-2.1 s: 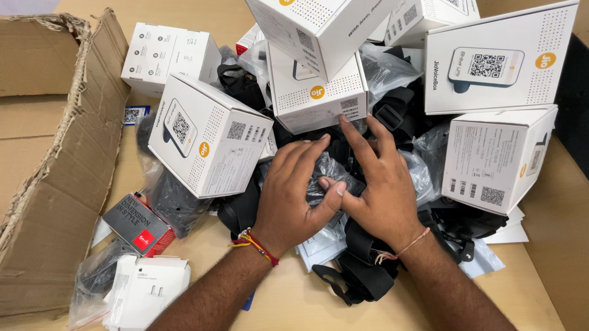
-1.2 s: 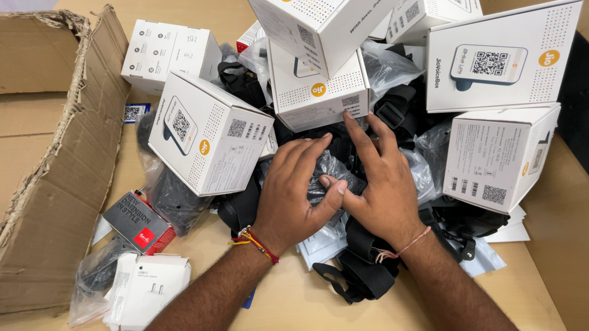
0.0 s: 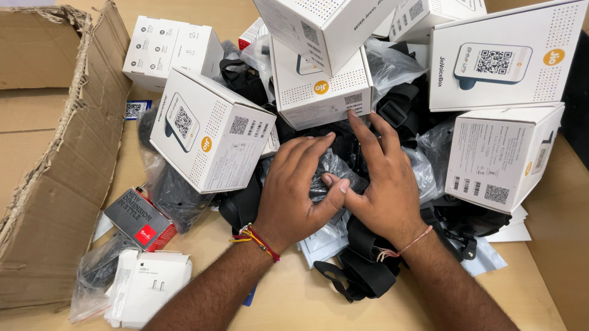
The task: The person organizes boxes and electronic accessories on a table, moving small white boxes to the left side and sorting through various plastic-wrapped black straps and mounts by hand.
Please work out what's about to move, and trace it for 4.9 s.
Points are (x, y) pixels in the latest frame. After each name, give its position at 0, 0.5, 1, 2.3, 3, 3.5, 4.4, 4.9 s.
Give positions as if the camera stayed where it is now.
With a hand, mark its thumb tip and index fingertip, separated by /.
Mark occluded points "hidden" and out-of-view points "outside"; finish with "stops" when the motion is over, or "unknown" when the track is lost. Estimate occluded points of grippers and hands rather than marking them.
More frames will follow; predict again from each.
white JioVoiceBox box: (327, 23) (327, 23) (327, 23) outside outside outside outside outside
white JioVoiceBox box: (173, 51) (173, 51) (173, 51) (173, 51) (173, 51) (173, 51) (173, 51) (196, 45)
left hand: (345, 184)/(330, 137) (343, 182)/(333, 141) (360, 149)/(353, 110) outside outside outside (232, 39)/(194, 9) (219, 44)/(179, 4)
right hand: (324, 179)/(352, 114) (326, 175)/(358, 115) (345, 141)/(420, 53) outside (242, 66)/(245, 36) (242, 58)/(244, 29) (241, 57)/(241, 27) (240, 60)/(245, 36)

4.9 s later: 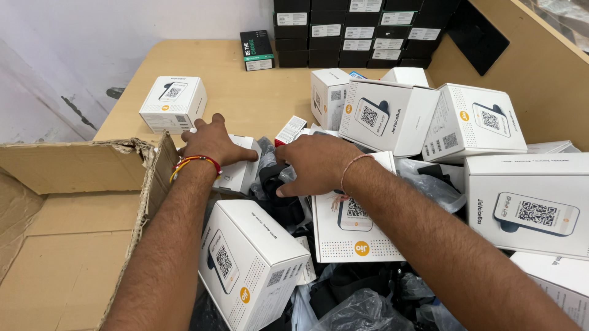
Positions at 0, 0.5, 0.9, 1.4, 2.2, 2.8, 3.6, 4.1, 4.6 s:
white JioVoiceBox box: (235, 165) (260, 101) (256, 90) (228, 53) (214, 100) (208, 98) stops
white JioVoiceBox box: (357, 219) (357, 219) (357, 219) (357, 219) (357, 219) (357, 219) (345, 198) (357, 199) (310, 104)
left hand: (255, 161)/(219, 123) (253, 98)/(217, 58) (267, 102)/(223, 68) (171, 90)/(170, 81) (173, 126)/(182, 110) (167, 126)/(182, 104) (299, 217)/(320, 157) (321, 183)/(308, 174) (297, 123)/(278, 99)
right hand: (283, 197)/(285, 166) (267, 146)/(293, 106) (270, 50)/(280, 83) (215, 48)/(248, 27) (228, 129)/(216, 95) (240, 119)/(212, 94) (312, 132)/(310, 116) (350, 220)/(371, 131) (334, 89)/(356, 76)

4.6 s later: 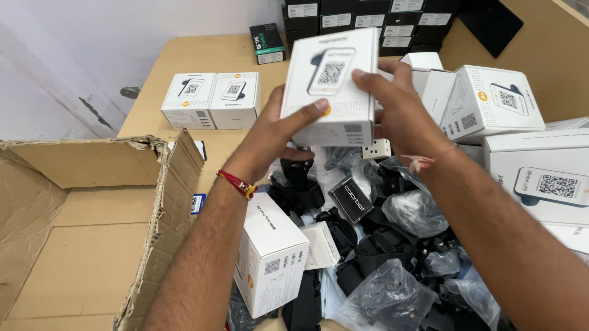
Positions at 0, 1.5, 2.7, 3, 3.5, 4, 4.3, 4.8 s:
white JioVoiceBox box: (333, 87) (193, 67) (184, 71) (184, 67) (167, 67) stops
white JioVoiceBox box: (431, 94) (431, 94) (431, 94) (431, 94) (389, 91) (384, 90) (320, 67) (264, 70)
left hand: (320, 107)/(301, 86) (180, 63)/(166, 78) (169, 60)/(136, 83) (182, 70)/(149, 76) (347, 161)/(327, 141) (336, 151)/(319, 136) (318, 79)/(270, 68) (259, 58)/(229, 54)
right hand: (358, 72)/(378, 61) (226, 120)/(222, 79) (222, 133)/(216, 96) (266, 141)/(261, 116) (385, 99)/(418, 41) (382, 104)/(406, 58) (339, 75)/(367, 72) (278, 68)/(295, 56)

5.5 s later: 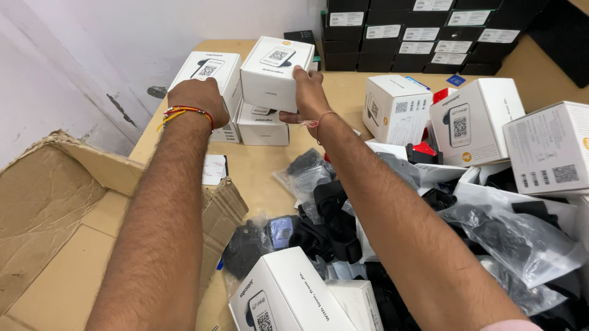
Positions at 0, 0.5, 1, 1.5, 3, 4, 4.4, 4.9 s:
white JioVoiceBox box: (276, 74) (259, 89) (264, 86) (261, 86) (256, 92) stops
white JioVoiceBox box: (397, 109) (397, 109) (397, 109) (397, 109) (332, 81) (309, 108) (310, 112) (310, 116)
left hand: (212, 110)/(207, 98) (243, 93)/(210, 102) (234, 91)/(211, 90) (243, 91)/(223, 82) (266, 103)/(225, 77) (263, 106)/(221, 82) (262, 108)/(221, 81) (258, 111)/(223, 81)
right hand: (297, 72)/(307, 74) (276, 89)/(274, 78) (269, 101)/(287, 72) (269, 98)/(292, 77) (344, 68)/(369, 58) (320, 120)/(337, 107) (320, 142)/(322, 102) (333, 136)/(302, 110)

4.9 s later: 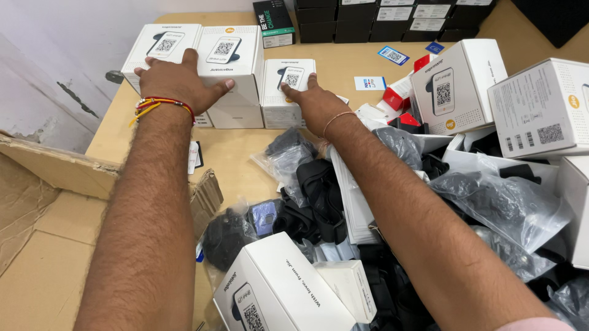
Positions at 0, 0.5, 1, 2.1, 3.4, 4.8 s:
white JioVoiceBox box: (287, 92) (281, 93) (280, 93) (293, 129) stops
white JioVoiceBox box: (278, 287) (278, 287) (278, 287) (278, 287) (296, 285) (275, 66)
left hand: (230, 88)/(188, 54) (221, 87)/(179, 53) (219, 86)/(176, 52) outside/(435, 246) (320, 307)/(296, 267) (257, 79)/(223, 74)
right hand: (314, 112)/(280, 85) (317, 119)/(269, 90) (308, 116)/(271, 91) (513, 134)/(547, 81) outside/(327, 261) (284, 72)/(311, 42)

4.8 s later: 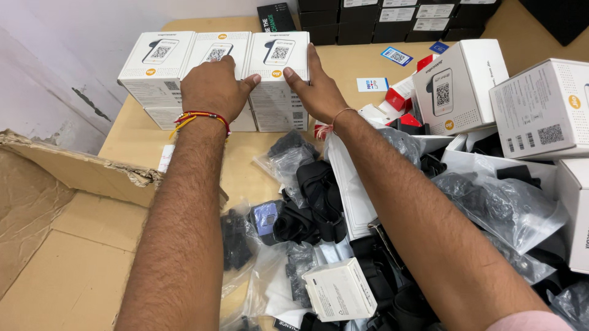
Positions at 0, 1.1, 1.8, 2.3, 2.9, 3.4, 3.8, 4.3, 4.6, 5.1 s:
white JioVoiceBox box: (574, 211) (574, 211) outside outside (489, 176) (345, 170) (317, 92) (205, 34) (152, 41) (157, 52)
left hand: (260, 78)/(227, 73) (420, 226)/(411, 166) outside outside (549, 231)/(460, 169) (343, 194)/(324, 170) (277, 83)/(277, 104) (117, 40)/(114, 39) (91, 19)/(119, 52) (110, 33)/(121, 58)
right hand: (286, 72)/(314, 43) (446, 244)/(430, 196) (448, 277)/(449, 238) (447, 272)/(449, 240) (444, 265)/(453, 237) (422, 271)/(440, 169) (360, 138)/(358, 98) (226, 13)/outside (172, 36)/(194, 11) (198, 76)/(188, 25)

